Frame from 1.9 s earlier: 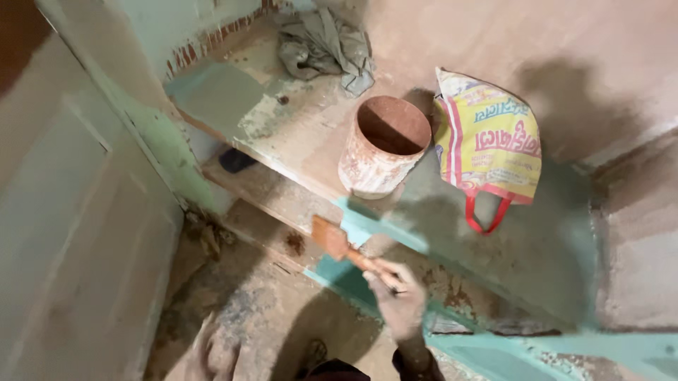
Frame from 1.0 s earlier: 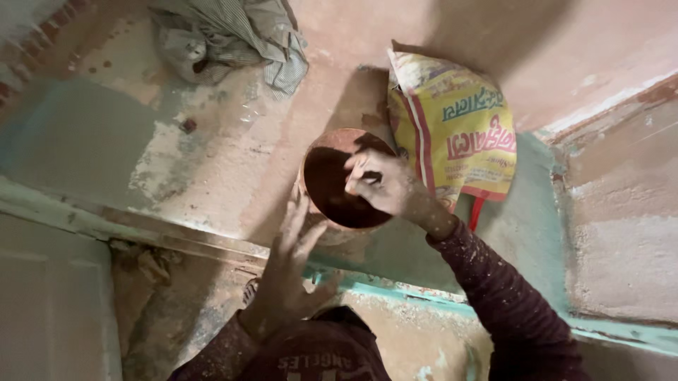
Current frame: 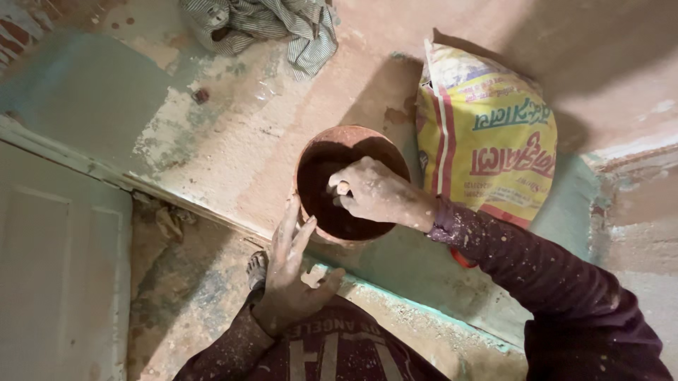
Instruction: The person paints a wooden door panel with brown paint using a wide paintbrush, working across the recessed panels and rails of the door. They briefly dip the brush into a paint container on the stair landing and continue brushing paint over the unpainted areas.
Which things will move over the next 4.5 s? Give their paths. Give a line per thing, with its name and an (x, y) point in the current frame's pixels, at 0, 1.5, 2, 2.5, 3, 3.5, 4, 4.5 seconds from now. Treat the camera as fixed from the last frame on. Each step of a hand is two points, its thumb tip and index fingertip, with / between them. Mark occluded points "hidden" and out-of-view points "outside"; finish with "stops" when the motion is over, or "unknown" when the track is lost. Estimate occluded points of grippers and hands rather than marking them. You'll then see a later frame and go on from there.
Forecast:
wide wooden-handled paintbrush: (342, 189) (479, 159) (481, 161) (455, 209) (489, 213) (439, 137) (403, 118) outside
left hand: (341, 270)/(311, 216) (332, 263)/(310, 220) (332, 262)/(312, 219) (326, 255)/(311, 220) (328, 254)/(312, 213) (326, 242)/(308, 196) (319, 296)/(286, 254) outside/(234, 353)
right hand: (339, 198)/(332, 190) (507, 139)/(498, 132) (506, 159)/(498, 158) (494, 230)/(485, 228) (536, 234)/(513, 223) (481, 130)/(466, 118) (410, 135)/(404, 122) outside

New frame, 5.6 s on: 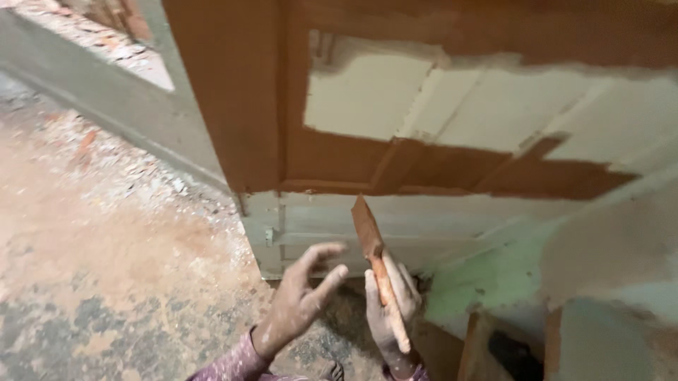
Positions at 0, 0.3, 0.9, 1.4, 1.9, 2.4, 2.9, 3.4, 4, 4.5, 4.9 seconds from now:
wide wooden-handled paintbrush: (376, 260) (342, 215) (336, 203) (349, 140) (349, 124) (347, 121) (350, 121) (349, 146) (357, 112) (350, 130) (351, 154)
left hand: (341, 267)/(343, 247) (300, 219)/(293, 186) (274, 220)/(276, 184) (274, 220)/(280, 180) (277, 225)/(285, 179) (277, 216)/(280, 156) (283, 218)/(285, 161) (282, 218)/(284, 163) stops
right hand: (370, 269)/(382, 248) (338, 226)/(345, 202) (333, 210)/(342, 183) (348, 161)/(343, 130) (346, 143)/(341, 108) (342, 143)/(341, 107) (348, 139)/(343, 109) (350, 162)/(349, 130) (358, 125)/(349, 93) (353, 144)/(347, 112) (354, 164)/(347, 133)

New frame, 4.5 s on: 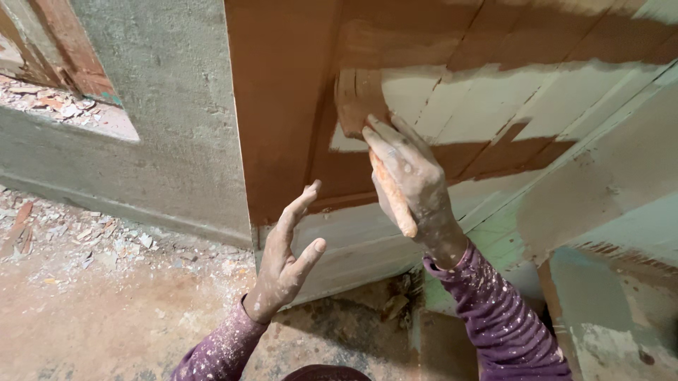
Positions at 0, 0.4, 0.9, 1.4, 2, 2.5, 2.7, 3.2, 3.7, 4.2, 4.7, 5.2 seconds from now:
wide wooden-handled paintbrush: (372, 145) (376, 166) (385, 128) (368, 176) (384, 128) (361, 190) (365, 168) (354, 190) (369, 147) (354, 198) (353, 173) (333, 238)
left hand: (327, 242)/(314, 191) (325, 240)/(313, 189) (329, 242)/(317, 193) (327, 240)/(316, 193) (330, 243)/(321, 198) (324, 245)/(314, 200) (329, 249)/(320, 203) (322, 250)/(314, 204) (326, 246)/(318, 203) (318, 246)/(309, 204) (315, 254)/(307, 212) (302, 260)/(296, 219)
right hand: (374, 157)/(369, 130) (380, 174)/(371, 148) (393, 144)/(387, 118) (372, 183)/(364, 160) (392, 140)/(389, 116) (362, 205)/(355, 177) (365, 173)/(357, 145) (353, 206)/(348, 184) (376, 164)/(373, 140) (351, 203)/(347, 196) (350, 181)/(344, 167) (342, 240)/(334, 230)

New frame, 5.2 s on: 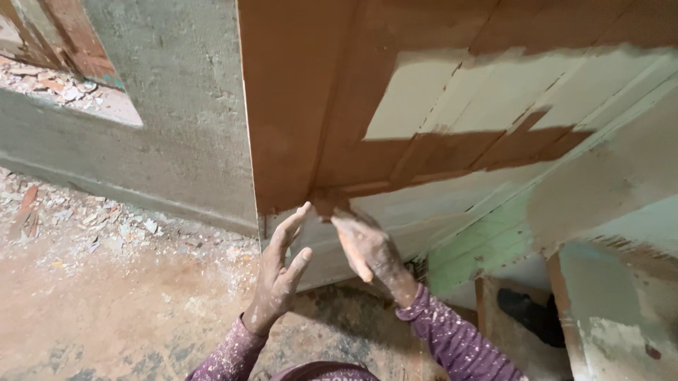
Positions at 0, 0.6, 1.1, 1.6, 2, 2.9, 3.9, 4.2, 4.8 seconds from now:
wide wooden-handled paintbrush: (340, 228) (367, 167) (361, 185) (365, 173) (348, 215) (345, 199) (384, 91) (406, 59) (390, 71)
left hand: (310, 251)/(303, 209) (315, 255)/(309, 214) (332, 238)/(311, 185) (319, 241)/(302, 182) (317, 263)/(300, 208) (336, 259)/(313, 206) (330, 256)/(309, 199) (330, 253)/(310, 198) (334, 258)/(314, 201)
right hand: (349, 230)/(341, 220) (366, 192)/(363, 176) (359, 198)/(360, 199) (366, 185)/(361, 174) (354, 224)/(352, 195) (347, 215)/(339, 195) (381, 105)/(378, 77) (399, 83)/(400, 51) (388, 82)/(386, 55)

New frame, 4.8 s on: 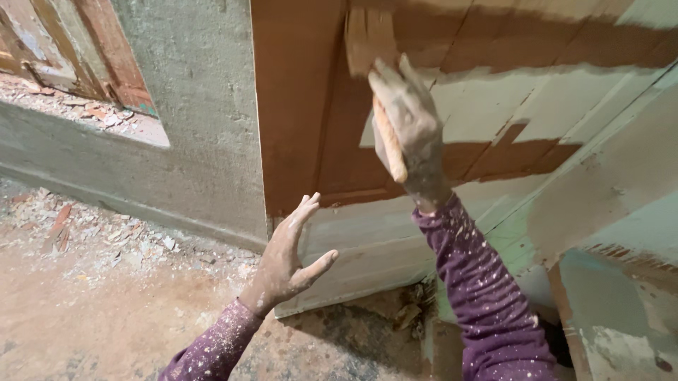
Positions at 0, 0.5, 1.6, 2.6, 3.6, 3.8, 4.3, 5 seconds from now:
wide wooden-handled paintbrush: (377, 88) (343, 221) (341, 74) (314, 85) (303, 176) (300, 232) (335, 133) (309, 244)
left hand: (333, 255)/(315, 203) (317, 260)/(297, 211) (280, 136)/(249, 77) (246, 64)/(244, 28) (246, 120)/(245, 86) (256, 164)/(255, 137) (260, 186)/(252, 150) (250, 199)/(237, 163)
right hand: (376, 97)/(373, 75) (346, 232)/(340, 215) (340, 90)/(337, 64) (314, 94)/(305, 68) (304, 187)/(295, 169) (298, 241)/(299, 225) (339, 152)/(332, 133) (308, 252)/(306, 234)

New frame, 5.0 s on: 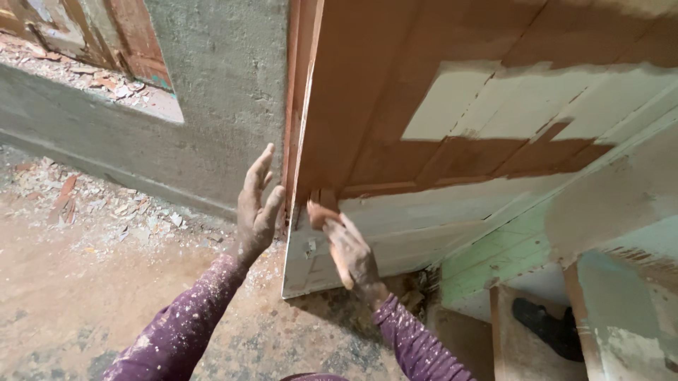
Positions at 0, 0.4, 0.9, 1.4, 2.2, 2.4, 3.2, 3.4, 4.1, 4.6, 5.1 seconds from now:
wide wooden-handled paintbrush: (331, 233) (421, 122) (424, 98) (401, 134) (439, 99) (454, 75) (414, 133) (449, 68) (372, 200) (444, 102) (381, 182)
left hand: (280, 187)/(266, 148) (332, 198)/(310, 141) (369, 198)/(353, 136) (351, 204)/(335, 146) (370, 210)/(361, 153) (382, 189)/(368, 124) (370, 197)/(356, 132) (382, 194)/(371, 128) (355, 214)/(345, 156) (364, 223)/(357, 165) (339, 234)/(326, 184)
right hand: (329, 240)/(328, 222) (414, 133)/(412, 124) (420, 106)/(419, 83) (399, 151)/(397, 136) (436, 111)/(437, 95) (450, 81)/(453, 58) (416, 132)/(417, 113) (442, 84)/(449, 63) (374, 212)/(370, 197) (436, 121)/(436, 113) (379, 192)/(376, 185)

